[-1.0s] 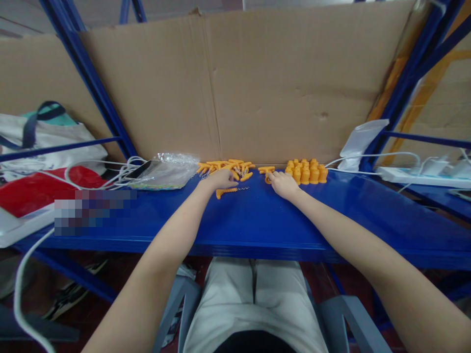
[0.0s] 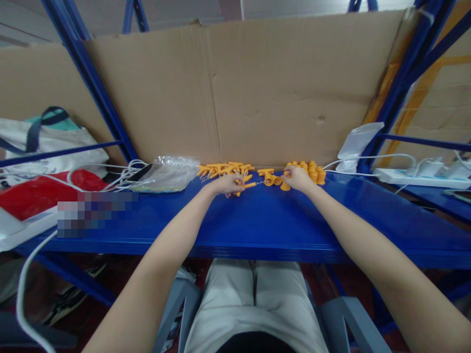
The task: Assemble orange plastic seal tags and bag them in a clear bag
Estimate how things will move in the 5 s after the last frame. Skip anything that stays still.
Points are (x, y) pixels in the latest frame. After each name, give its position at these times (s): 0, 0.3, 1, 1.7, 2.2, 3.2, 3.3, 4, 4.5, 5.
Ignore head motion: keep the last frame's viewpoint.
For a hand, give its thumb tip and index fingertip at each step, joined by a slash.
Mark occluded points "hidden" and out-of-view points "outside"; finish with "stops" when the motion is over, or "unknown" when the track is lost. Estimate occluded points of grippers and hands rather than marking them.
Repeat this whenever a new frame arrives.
orange T-handle corkscrew piece: (246, 186) (247, 187) (247, 184) (246, 182) (252, 180) stops
orange plastic sleeve: (286, 183) (281, 189) (273, 181) (272, 179) (271, 179) stops
left hand: (244, 189)/(244, 188) (246, 190)/(245, 188) (245, 187)/(245, 185) (242, 184)/(243, 182) (250, 184)/(251, 178) stops
right hand: (283, 175)/(283, 170) (276, 188)/(279, 189) (272, 184)/(273, 179) (272, 181)/(267, 175) (270, 181)/(264, 174) (269, 175)/(267, 175) (268, 173)/(267, 177) (270, 171)/(271, 183) (270, 176)/(270, 181) (269, 177)/(270, 175)

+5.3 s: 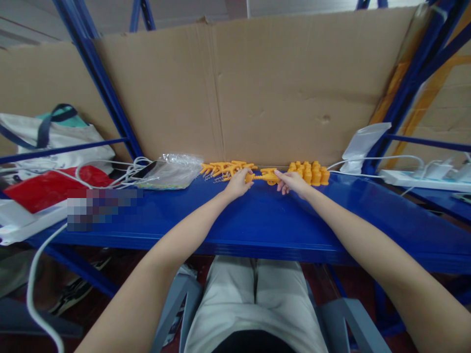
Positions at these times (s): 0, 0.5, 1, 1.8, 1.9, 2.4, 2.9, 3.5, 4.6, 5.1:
orange T-handle corkscrew piece: (255, 177) (255, 178) (256, 178) (255, 177) (255, 177) (255, 176) (257, 174) (270, 169) hidden hidden
orange plastic sleeve: (271, 176) (270, 179) (271, 180) (268, 177) (268, 177) (269, 176) (270, 173) (282, 171) hidden hidden
right hand: (272, 169)/(274, 182) (271, 173)/(271, 183) (273, 169)/(273, 187) (270, 176)/(268, 179) (270, 175)/(269, 179) (272, 171)/(271, 181) (272, 170)/(272, 176) (276, 173)/(277, 166) (262, 184)/(264, 177) (262, 183)/(261, 178)

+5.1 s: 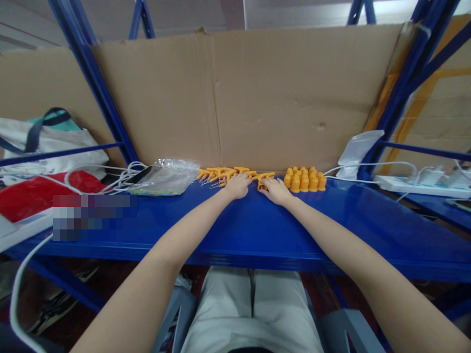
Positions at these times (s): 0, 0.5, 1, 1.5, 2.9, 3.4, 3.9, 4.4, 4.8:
orange T-handle corkscrew piece: hidden hidden (248, 172) (250, 159) (255, 194) (251, 193) (249, 187) stops
left hand: (247, 187)/(252, 182) (251, 179)/(253, 176) (243, 172)/(245, 172) (247, 154)/(243, 158) (255, 194)/(253, 196) (248, 196)/(247, 198) (246, 188)/(246, 191) stops

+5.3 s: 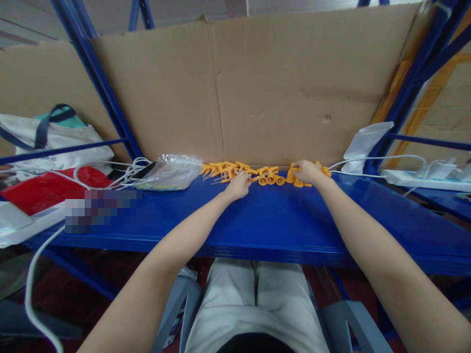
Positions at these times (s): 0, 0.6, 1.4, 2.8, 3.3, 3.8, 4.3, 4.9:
orange plastic sleeve: (294, 172) (291, 176) (291, 178) (289, 185) (288, 186) (281, 181) (275, 179) (271, 178)
right hand: (296, 169)/(291, 166) (290, 179)/(285, 171) (290, 180)/(287, 173) (280, 177)/(283, 186) (276, 185)/(283, 186) (280, 187)/(278, 180) (273, 184)/(268, 180) (274, 183)/(268, 170)

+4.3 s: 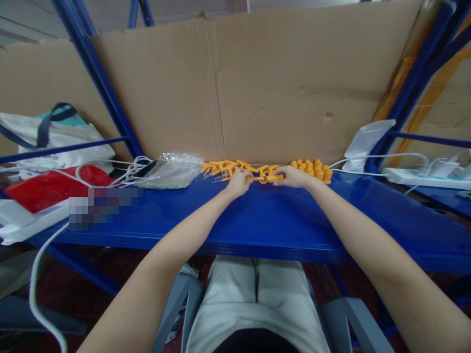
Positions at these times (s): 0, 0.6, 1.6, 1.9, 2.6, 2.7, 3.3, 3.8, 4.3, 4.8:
right hand: (273, 183)/(269, 178) (275, 181)/(269, 168) (274, 183)/(277, 176) (275, 172)/(282, 184) (276, 178)/(277, 175) (276, 176)/(278, 177) (277, 169)/(280, 184) (277, 170)/(275, 176) (273, 173)/(275, 183) (272, 179)/(272, 179)

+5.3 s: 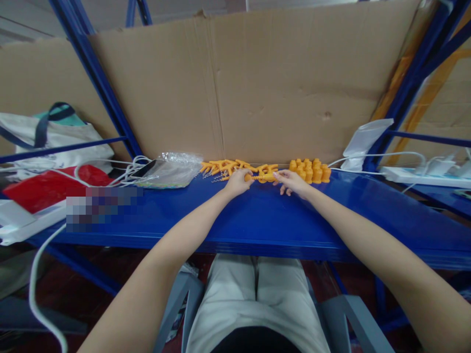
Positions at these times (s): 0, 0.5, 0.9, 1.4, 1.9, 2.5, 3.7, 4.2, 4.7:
orange T-handle corkscrew piece: (253, 177) (255, 177) (256, 177) (253, 174) (237, 160) (251, 160) (257, 168) stops
orange plastic sleeve: (269, 177) (271, 178) (273, 178) (269, 174) (251, 172) (253, 176) stops
left hand: (251, 180)/(253, 176) (252, 180)/(255, 176) (253, 180)/(255, 175) (249, 177)/(250, 173) (232, 165)/(240, 163) (247, 165)/(254, 165) (258, 170)/(254, 174) (251, 169)/(253, 168) (242, 170)/(243, 169)
right hand: (271, 173)/(272, 176) (273, 170)/(275, 184) (274, 168)/(276, 186) (277, 174)/(275, 182) (280, 182)/(282, 189) (280, 183)/(279, 188) (277, 181)/(275, 176) stops

